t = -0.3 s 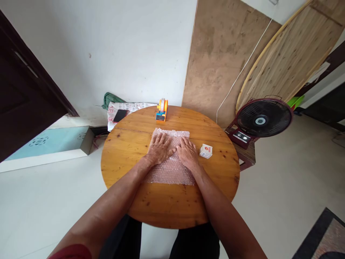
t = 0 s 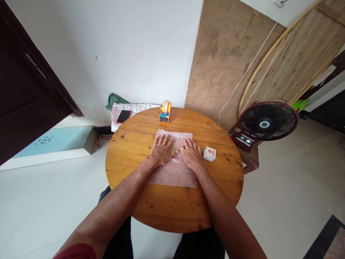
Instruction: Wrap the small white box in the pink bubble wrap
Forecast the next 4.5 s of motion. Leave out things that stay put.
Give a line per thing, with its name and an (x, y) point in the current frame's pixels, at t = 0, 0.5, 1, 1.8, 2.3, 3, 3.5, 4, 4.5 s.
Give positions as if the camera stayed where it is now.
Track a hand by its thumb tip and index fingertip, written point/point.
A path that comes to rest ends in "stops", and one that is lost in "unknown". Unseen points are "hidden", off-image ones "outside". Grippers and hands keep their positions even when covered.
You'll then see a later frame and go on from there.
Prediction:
left hand: (178, 152)/(173, 140) (173, 147)/(172, 139) (173, 147)/(172, 139) (174, 147)/(173, 139) (184, 166)/(184, 148) (184, 168)/(183, 148) (176, 155)/(177, 144) (175, 155)/(175, 143) (182, 166)/(183, 149)

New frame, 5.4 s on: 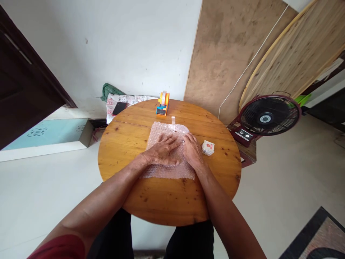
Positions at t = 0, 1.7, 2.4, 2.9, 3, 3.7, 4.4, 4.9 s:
pink bubble wrap sheet: (170, 151) (163, 148) stops
small white box with red logo: (208, 147) (165, 153) (178, 144) (171, 147) stops
left hand: (178, 164)/(181, 143) (174, 162)/(179, 150) (166, 141)/(173, 140) stops
right hand: (186, 143)/(182, 136) (165, 153)/(162, 147) (174, 145)/(175, 140) (174, 153)/(170, 144) (172, 153)/(169, 144) (172, 155)/(170, 146) (172, 156)/(169, 143) (174, 156)/(171, 147)

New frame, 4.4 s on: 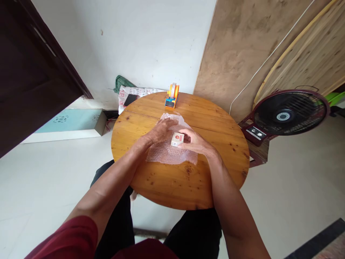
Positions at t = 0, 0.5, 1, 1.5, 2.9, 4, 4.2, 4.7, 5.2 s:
pink bubble wrap sheet: (172, 140) (172, 139) (179, 135) (178, 133) (174, 134) (178, 134) (179, 135) (180, 135) (182, 135)
right hand: (179, 147)/(176, 134) (180, 146)/(178, 138) (189, 132)/(183, 131) (184, 136)/(185, 138) (180, 139)/(179, 140) stops

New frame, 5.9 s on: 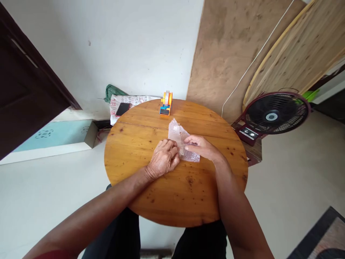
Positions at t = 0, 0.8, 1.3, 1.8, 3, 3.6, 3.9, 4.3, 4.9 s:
left hand: (177, 155)/(179, 153) (178, 156)/(181, 152) (178, 156)/(181, 152) (178, 156)/(181, 153) (171, 153)/(174, 148) (179, 150)/(172, 151) (177, 151)/(172, 152) (177, 152)/(174, 150) (177, 151)/(178, 143)
right hand: (186, 149)/(184, 144) (187, 150)/(187, 153) (185, 149)/(186, 155) (185, 149)/(186, 149) (181, 154)/(176, 137) (184, 149)/(172, 139) (190, 134)/(186, 133) (180, 137)/(184, 142) (179, 138)/(176, 143)

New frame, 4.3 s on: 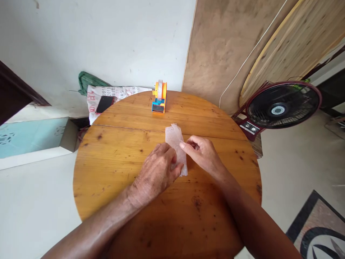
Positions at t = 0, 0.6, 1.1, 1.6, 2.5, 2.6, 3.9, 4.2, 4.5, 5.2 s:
pink bubble wrap sheet: (176, 149) (176, 148) (176, 147) (177, 147) (177, 146) (176, 147) (177, 147) (176, 150) (176, 154) (174, 169)
left hand: (178, 164)/(174, 163) (178, 164)/(179, 153) (179, 164)/(182, 161) (179, 164)/(182, 163) (179, 164)/(182, 163) (179, 164)/(182, 163) (177, 162)/(181, 158) (175, 162)/(174, 153) (175, 160)/(165, 139) (170, 166)/(171, 165)
right hand: (181, 144)/(187, 151) (179, 146)/(175, 152) (186, 141)/(184, 139) (176, 141)/(180, 144) (178, 142)/(181, 145) (177, 142)/(181, 145) (178, 149)/(175, 141) (179, 153)/(176, 144) (181, 158)/(183, 155) (184, 167)/(176, 166)

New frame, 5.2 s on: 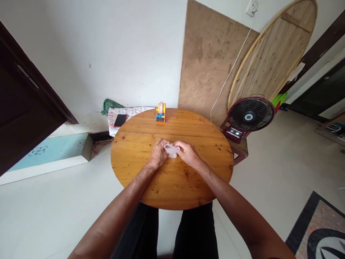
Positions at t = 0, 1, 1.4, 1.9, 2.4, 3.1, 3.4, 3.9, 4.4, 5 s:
pink bubble wrap sheet: (171, 150) (171, 155) (171, 155) (173, 144) (175, 143) (174, 145) (175, 146) (175, 147) (172, 147) (173, 144)
left hand: (169, 150)/(169, 149) (164, 158)/(170, 152) (165, 158)/(171, 151) (173, 139)/(173, 143) (177, 144)/(179, 140) (177, 145)/(179, 140) (178, 146)/(180, 141) (179, 147)/(179, 142) (175, 140)/(177, 141) (172, 138)/(176, 137)
right hand: (177, 149)/(173, 148) (180, 161)/(172, 153) (180, 161)/(172, 152) (176, 146)/(175, 142) (178, 143)/(176, 140) (179, 143)/(177, 138) (181, 142)/(179, 136) (181, 142)/(177, 142) (179, 147)/(173, 143) (176, 150)/(180, 132)

